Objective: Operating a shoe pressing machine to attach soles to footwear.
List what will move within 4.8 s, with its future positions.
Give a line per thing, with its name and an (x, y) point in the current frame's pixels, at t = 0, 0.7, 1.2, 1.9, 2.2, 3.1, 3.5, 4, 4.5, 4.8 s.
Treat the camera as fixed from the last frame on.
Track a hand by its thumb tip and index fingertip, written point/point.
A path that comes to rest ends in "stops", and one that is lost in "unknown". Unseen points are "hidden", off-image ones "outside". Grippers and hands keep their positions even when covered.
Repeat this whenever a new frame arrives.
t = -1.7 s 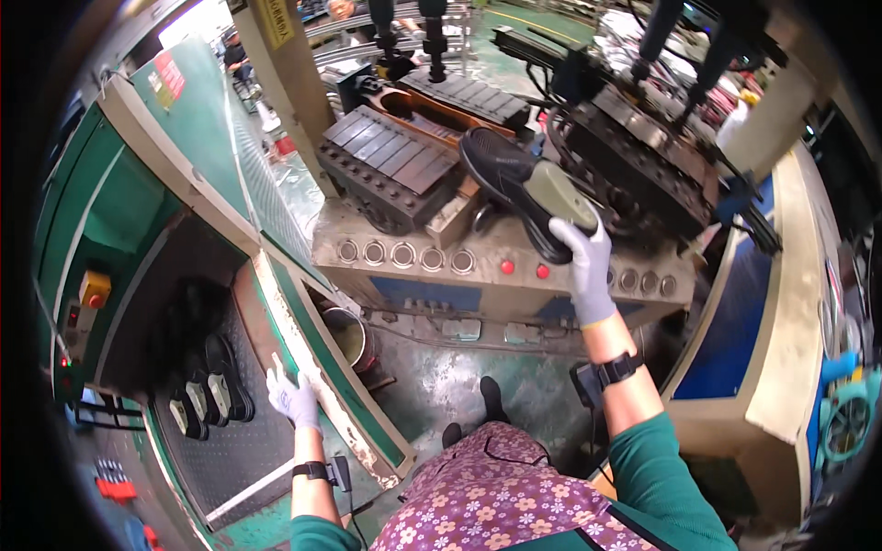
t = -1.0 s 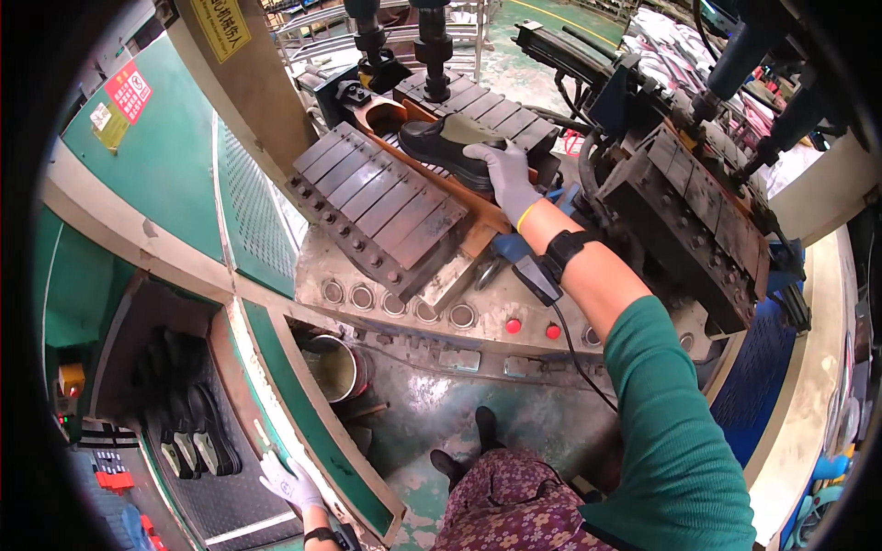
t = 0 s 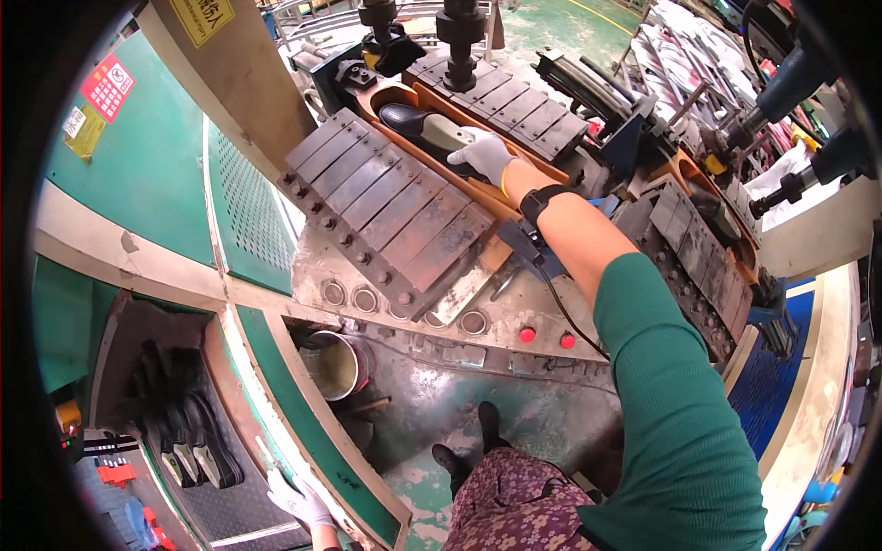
left hand: (295, 479)/(274, 471) (291, 481)/(270, 473) (293, 473)/(265, 455) (294, 479)/(272, 472) (295, 481)/(274, 473) (295, 476)/(274, 468) (295, 476)/(275, 469) (297, 474)/(276, 466) stops
right hand: (443, 157)/(447, 139) (553, 147)/(545, 142) (561, 179)/(564, 176) (542, 175)/(549, 181) (538, 171)/(550, 177) (517, 207)/(529, 190) (509, 208)/(515, 201) (506, 191)/(515, 186) (548, 472)/(560, 472) (586, 502)/(585, 499)

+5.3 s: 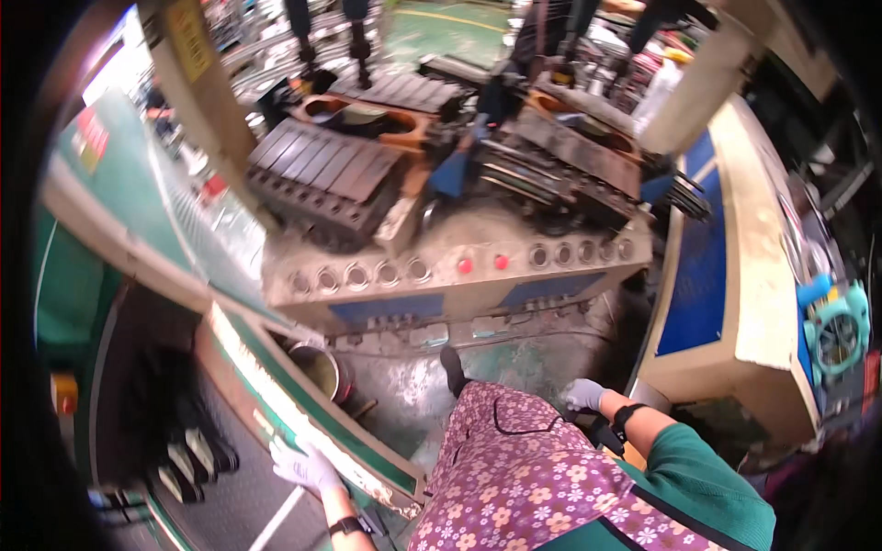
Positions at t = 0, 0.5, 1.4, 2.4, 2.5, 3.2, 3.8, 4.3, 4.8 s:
black shoe on a pale green last: (590, 129) (590, 129) (590, 129) (590, 129) (590, 129) (590, 129) (590, 129) (590, 129) (582, 113)
left hand: (298, 435)/(277, 432) (295, 416)/(275, 412) (429, 322)/(416, 310) (446, 322)/(436, 311) (447, 321)/(436, 308) (452, 314)/(444, 300) (416, 376)/(414, 375) (445, 463)/(439, 464) (471, 484)/(463, 484)
right hand: (562, 404)/(563, 402) (592, 315)/(585, 320) (660, 180)/(650, 181) (664, 176)/(655, 187) (662, 176)/(654, 187) (695, 206)/(686, 213) (705, 181)/(699, 179) (601, 145)/(606, 128) (574, 136)/(568, 128)

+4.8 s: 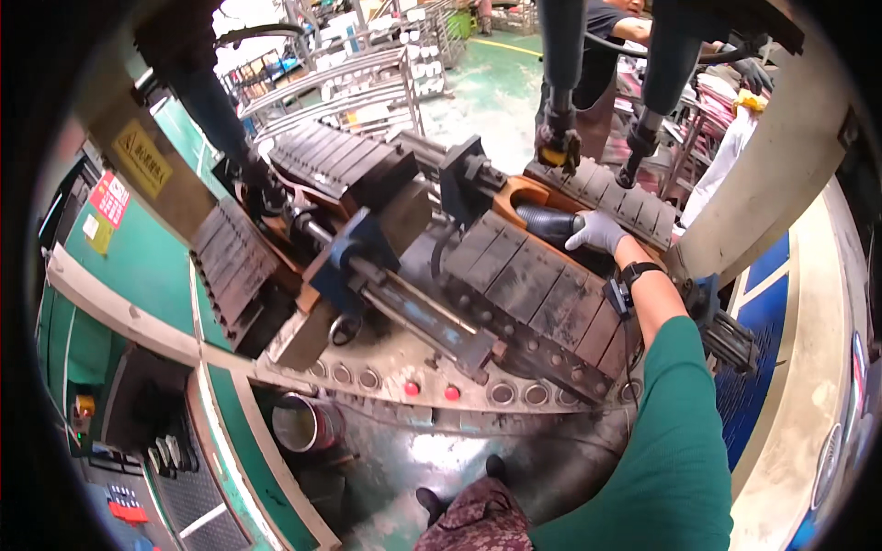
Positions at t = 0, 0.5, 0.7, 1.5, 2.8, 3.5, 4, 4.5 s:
black shoe on a pale green last: (562, 226) (569, 234) (585, 221) (343, 496) (183, 521) (175, 502) stops
left hand: outside outside outside (376, 548)/(327, 500) (182, 521)/(175, 510) (239, 524)/(232, 511) outside outside
right hand: (565, 250)/(563, 235) (588, 261)/(593, 219) (605, 260)/(613, 208) (403, 510)/(395, 458) outside outside outside outside

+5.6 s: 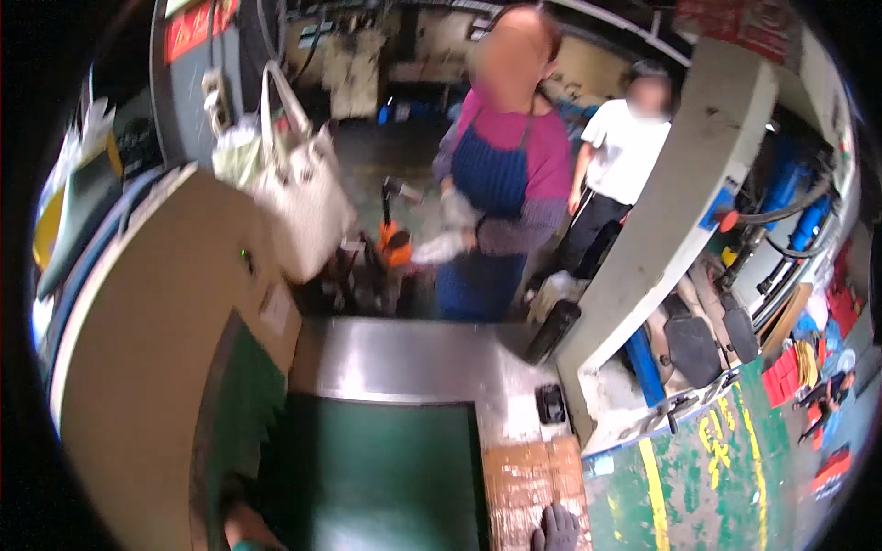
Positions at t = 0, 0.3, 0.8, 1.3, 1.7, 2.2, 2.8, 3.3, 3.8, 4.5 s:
black shoe on a pale green last: hidden hidden (256, 493) (390, 539) outside hidden hidden hidden hidden hidden
left hand: (252, 474)/(234, 464) (268, 459)/(249, 449) (258, 474)/(244, 470) outside/(370, 527) outside unknown
right hand: (539, 531)/(553, 508) (553, 517)/(567, 493) (547, 523)/(560, 500) (543, 520)/(554, 494) outside unknown

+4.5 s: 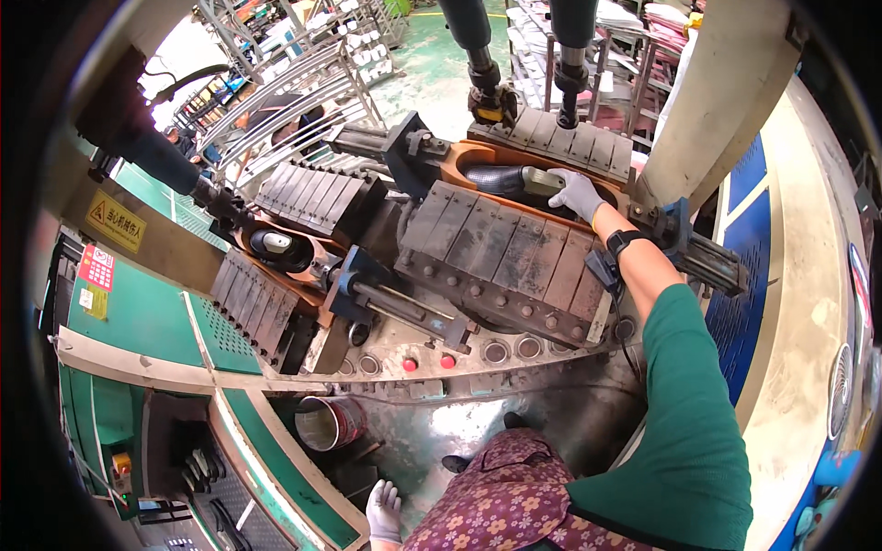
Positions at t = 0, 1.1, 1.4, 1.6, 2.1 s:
black shoe on a pale green last: (521, 185) (502, 214) stops
left hand: (376, 490)/(381, 481) (306, 518)/(297, 516) (324, 519)/(298, 516) (325, 522)/(298, 518) (319, 515)/(295, 513)
right hand: (552, 205)/(548, 174) (547, 353)/(539, 372) (541, 462)/(537, 463) (544, 462)/(541, 465) (462, 447)/(462, 450)

